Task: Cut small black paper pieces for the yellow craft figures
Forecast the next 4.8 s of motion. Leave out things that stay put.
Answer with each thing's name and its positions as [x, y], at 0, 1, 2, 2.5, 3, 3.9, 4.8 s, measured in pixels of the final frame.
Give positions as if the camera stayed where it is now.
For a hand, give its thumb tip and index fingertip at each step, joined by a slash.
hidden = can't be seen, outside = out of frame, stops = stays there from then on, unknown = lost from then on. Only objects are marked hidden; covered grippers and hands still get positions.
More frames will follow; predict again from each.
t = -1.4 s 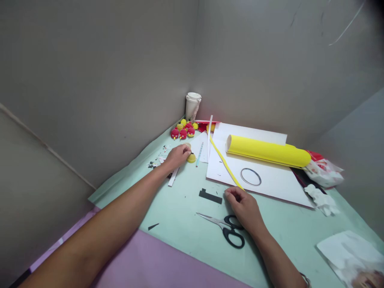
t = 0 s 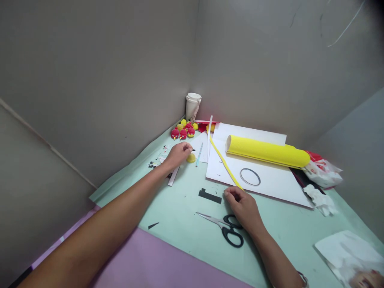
small black paper piece: [193, 150] [217, 198] [215, 196] [210, 194] [202, 159] [192, 154] [193, 155]
left hand: [192, 150]/[192, 152] [216, 197]/[215, 199] [211, 197]/[211, 199] [206, 193]/[208, 195] [200, 182]/[197, 185] [200, 183]/[198, 187] [196, 175]/[196, 178]
right hand: [227, 193]/[225, 197] [222, 200]/[220, 205] [221, 196]/[218, 198] [215, 195]/[213, 197] [205, 162]/[204, 164] [198, 155]/[195, 157] [198, 155]/[196, 159]

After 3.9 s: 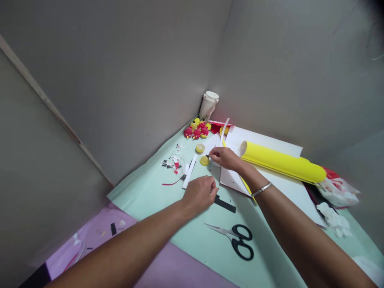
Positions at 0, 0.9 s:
left hand: [216, 188]/[214, 191] [214, 180]/[213, 182]

